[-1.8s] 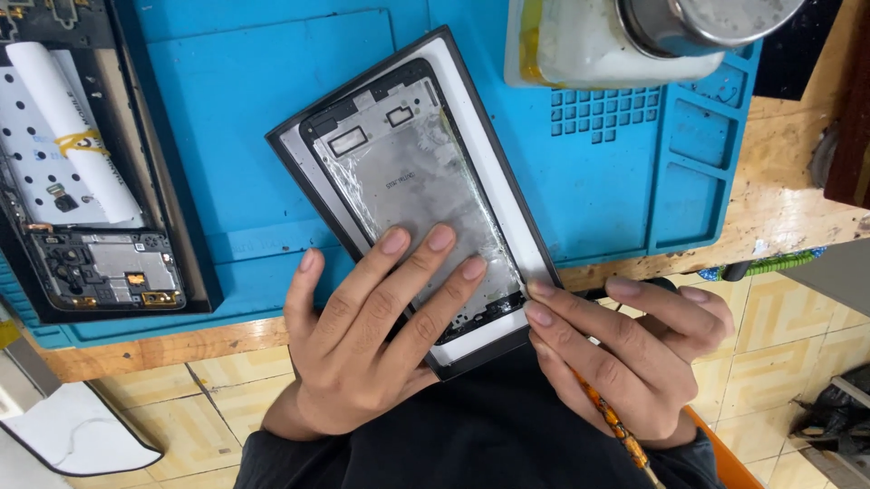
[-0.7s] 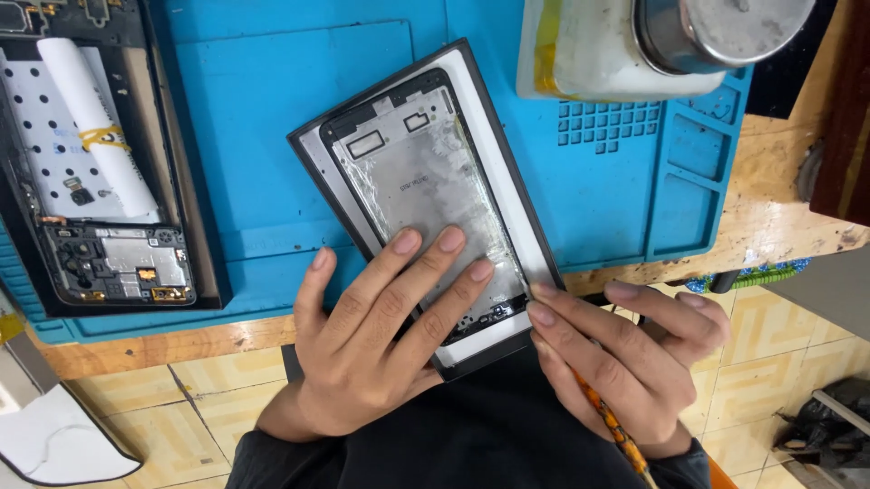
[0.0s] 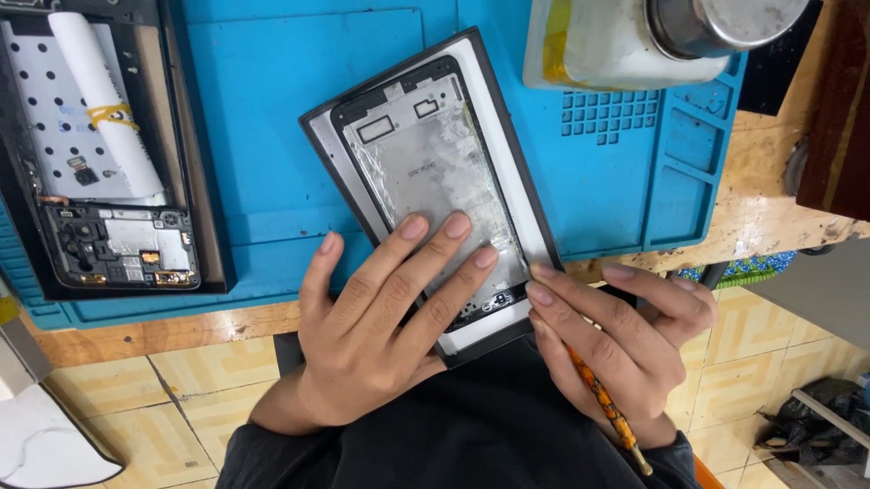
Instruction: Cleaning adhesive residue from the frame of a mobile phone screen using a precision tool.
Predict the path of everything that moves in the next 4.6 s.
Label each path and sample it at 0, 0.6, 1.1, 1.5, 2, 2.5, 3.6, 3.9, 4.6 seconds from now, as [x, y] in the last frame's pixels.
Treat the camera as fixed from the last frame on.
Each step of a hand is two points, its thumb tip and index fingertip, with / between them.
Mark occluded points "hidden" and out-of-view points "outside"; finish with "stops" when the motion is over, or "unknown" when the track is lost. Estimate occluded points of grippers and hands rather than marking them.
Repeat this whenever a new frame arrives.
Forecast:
precision tool with orange patterned handle: [593, 382] [592, 383] [601, 389] [598, 378] [593, 373] [599, 373] [591, 367] [593, 375] [644, 340]
left hand: [470, 365]/[486, 248] [472, 376]/[484, 249] [479, 361]/[489, 252] [472, 372]/[489, 254] [473, 368]/[487, 254] [467, 383]/[487, 251] [463, 390]/[483, 254] [471, 388]/[488, 256] [457, 372]/[484, 246]
right hand: [537, 306]/[534, 292] [536, 307]/[531, 294] [539, 304]/[537, 297] [537, 293]/[534, 286] [533, 290]/[530, 279] [541, 296]/[535, 281] [527, 281]/[525, 271] [534, 288]/[529, 278] [585, 296]/[579, 271]

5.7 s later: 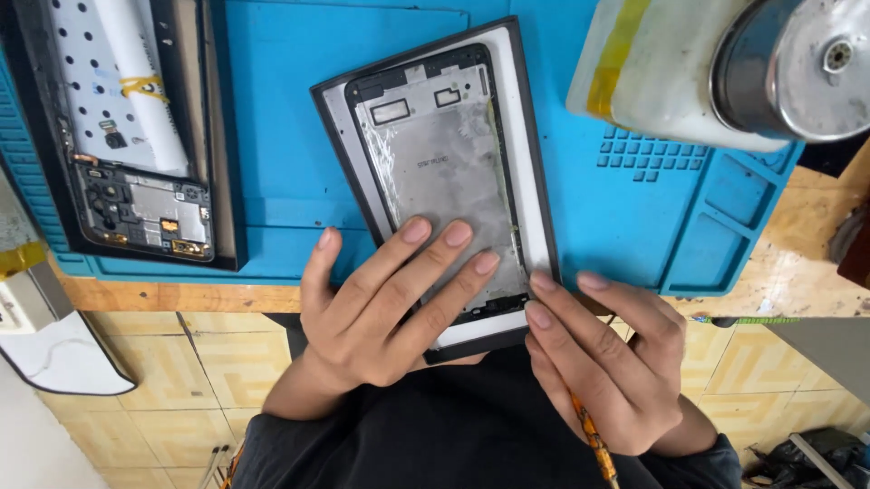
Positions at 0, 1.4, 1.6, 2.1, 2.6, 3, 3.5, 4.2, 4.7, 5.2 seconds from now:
precision tool with orange patterned handle: [586, 422] [543, 458] [542, 461] [538, 459] [530, 466] [531, 452] [552, 467] [557, 438] [559, 424] outside
left hand: [476, 268]/[490, 255] [483, 399]/[457, 312] [483, 401]/[457, 314] [480, 407]/[458, 312] [483, 407]/[458, 317] [481, 408]/[459, 311] [488, 392]/[460, 315] [485, 406]/[471, 296] [482, 412]/[472, 291] outside
right hand: [527, 336]/[533, 305] [502, 357]/[507, 351] [504, 361]/[505, 354] [500, 357]/[500, 343] [498, 365]/[496, 354] [497, 352]/[498, 338] [510, 366]/[502, 359] [522, 347]/[512, 334] [519, 335]/[511, 324] outside

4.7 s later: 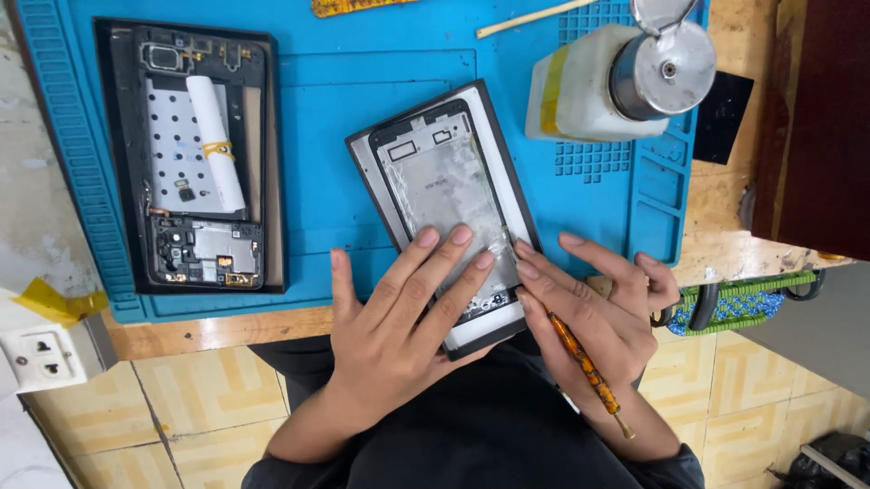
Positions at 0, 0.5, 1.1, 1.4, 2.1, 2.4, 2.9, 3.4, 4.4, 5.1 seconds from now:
precision tool with orange patterned handle: [571, 344] outside outside outside [807, 322] [744, 405] [552, 368] [545, 365] stops
left hand: [512, 346]/[489, 252] [543, 470]/[521, 389] outside outside [488, 384]/[514, 329] [482, 356]/[494, 293] [483, 322]/[480, 267] [480, 315]/[481, 265] [474, 321]/[478, 269] [472, 318]/[478, 269]
right hand: [527, 285]/[520, 277] outside/[563, 465] outside [865, 407]/outside [738, 235]/[743, 195] [696, 329]/[700, 286] [515, 317]/[515, 293] [515, 305]/[505, 291] stops

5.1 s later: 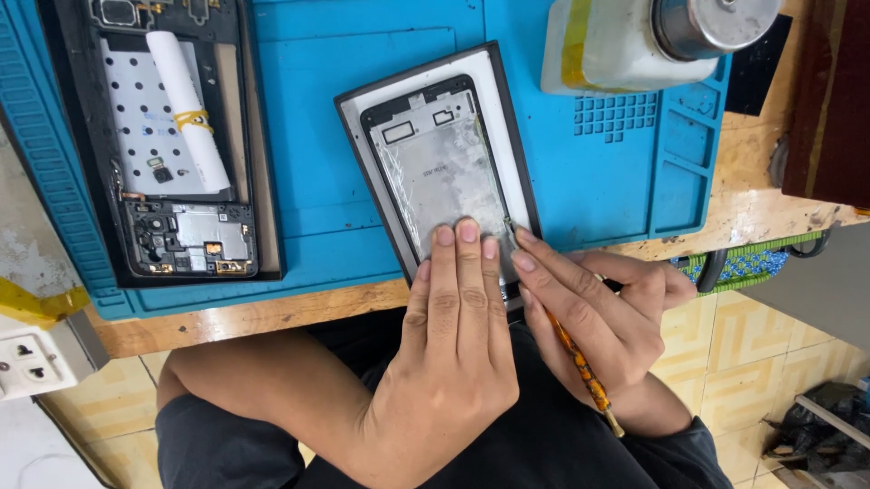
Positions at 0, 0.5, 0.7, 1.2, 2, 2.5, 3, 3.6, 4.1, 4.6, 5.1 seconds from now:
precision tool with orange patterned handle: [570, 345] [568, 342] [564, 336] [565, 334] [570, 349] [567, 343] [569, 342] [564, 324] stops
left hand: [489, 294]/[492, 238] [493, 297]/[488, 242] [491, 299]/[490, 242] [489, 294]/[495, 244] [489, 295]/[491, 244] [488, 302]/[491, 243] [485, 299]/[492, 245] [486, 307]/[488, 246] [487, 305]/[490, 247] [484, 309]/[487, 248] [485, 314]/[487, 251]
right hand: [534, 274]/[521, 259] [525, 270]/[516, 257] [526, 270]/[514, 254] [527, 269]/[516, 251] [528, 274]/[517, 260] [529, 278]/[515, 256] [527, 273]/[519, 251] [517, 256]/[508, 235] [517, 252]/[514, 235] [518, 251]/[513, 229] [513, 251]/[511, 227]

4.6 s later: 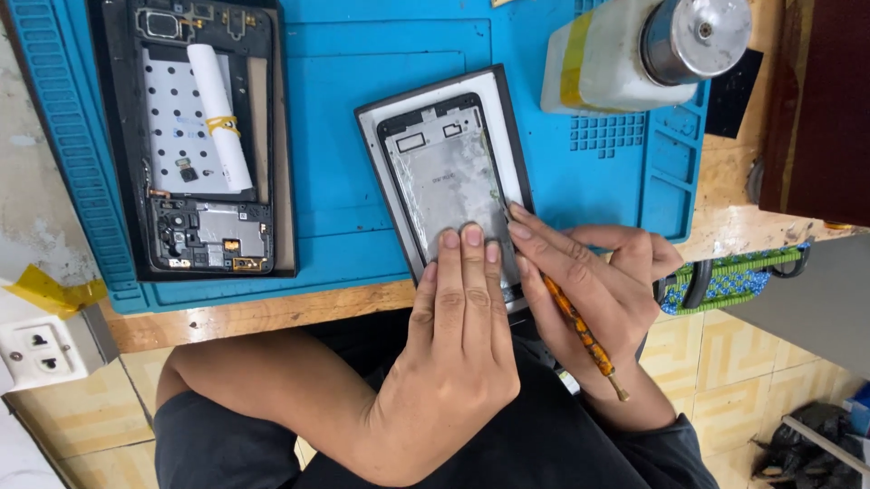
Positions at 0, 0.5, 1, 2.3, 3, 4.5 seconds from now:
precision tool with orange patterned handle: [568, 308] [565, 308] [568, 308] [606, 379] [565, 300] [558, 285]
left hand: [492, 300]/[494, 246] [493, 304]/[495, 248] [496, 304]/[497, 246] [533, 383]/[512, 286] [463, 251]/[485, 131] [475, 247]/[453, 196]
right hand: [523, 249]/[519, 228] [519, 249]/[517, 227] [521, 247]/[520, 225] [548, 297]/[545, 278] [522, 249]/[519, 228] [516, 234]/[510, 216]

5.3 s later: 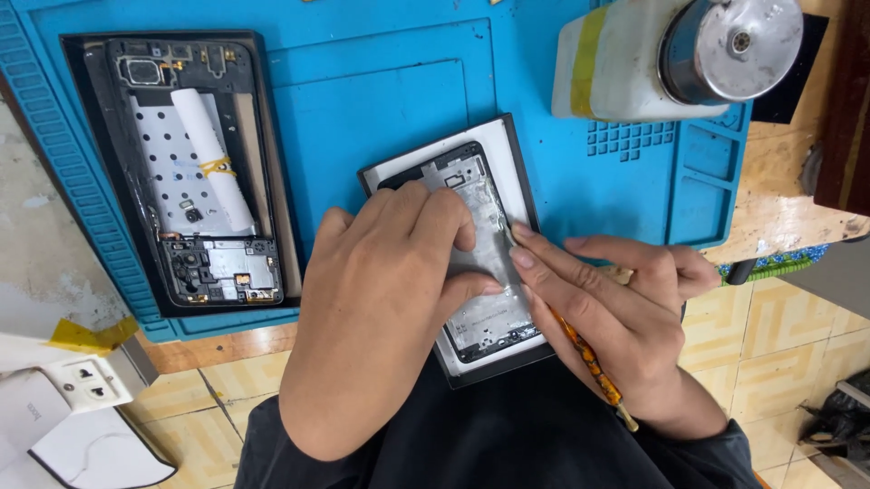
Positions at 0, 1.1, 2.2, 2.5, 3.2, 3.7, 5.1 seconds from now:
precision tool with orange patterned handle: [572, 336] [569, 334] [613, 397] [622, 436] outside outside outside
left hand: [487, 287]/[457, 251] [487, 291]/[446, 259] [495, 303]/[457, 262] [502, 289]/[495, 266] [544, 311]/[517, 307] [550, 422]/[546, 440] [599, 376]/[593, 378]
right hand: [522, 272]/[523, 253] [519, 273]/[516, 255] [549, 327]/[550, 306] [555, 378]/[551, 355] [578, 452]/[571, 422] outside/[595, 473] outside/[605, 482]

